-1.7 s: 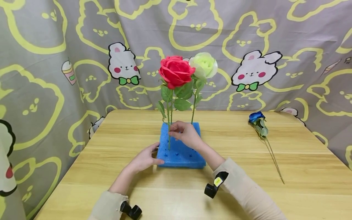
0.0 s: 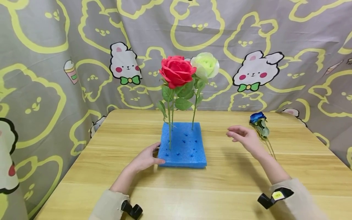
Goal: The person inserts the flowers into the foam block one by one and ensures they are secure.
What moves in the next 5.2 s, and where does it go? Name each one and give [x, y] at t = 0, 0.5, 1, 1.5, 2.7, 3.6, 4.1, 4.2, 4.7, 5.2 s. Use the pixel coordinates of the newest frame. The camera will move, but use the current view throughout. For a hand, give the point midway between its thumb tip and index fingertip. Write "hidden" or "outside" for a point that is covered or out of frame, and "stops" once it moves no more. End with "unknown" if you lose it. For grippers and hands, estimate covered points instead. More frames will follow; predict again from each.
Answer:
blue artificial rose: [263, 129] [263, 129] [263, 129] [263, 129] [262, 129] [258, 129] [259, 120] [260, 118] [271, 109] [265, 104]
right hand: [230, 131] [259, 130] [276, 135] [277, 141] [270, 151] [268, 153] [266, 146] [266, 145] [266, 142] [260, 139]

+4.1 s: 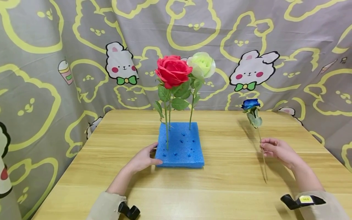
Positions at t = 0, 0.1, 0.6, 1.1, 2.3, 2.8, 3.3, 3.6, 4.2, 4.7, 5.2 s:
blue artificial rose: [255, 120] [257, 117] [266, 109] [261, 103] [230, 96] [212, 100] [206, 102] [204, 105] [201, 108] [198, 111] [197, 112]
right hand: [263, 145] [263, 144] [262, 141] [256, 138] [219, 130] [205, 132] [202, 132] [201, 134] [198, 137] [197, 138] [197, 140]

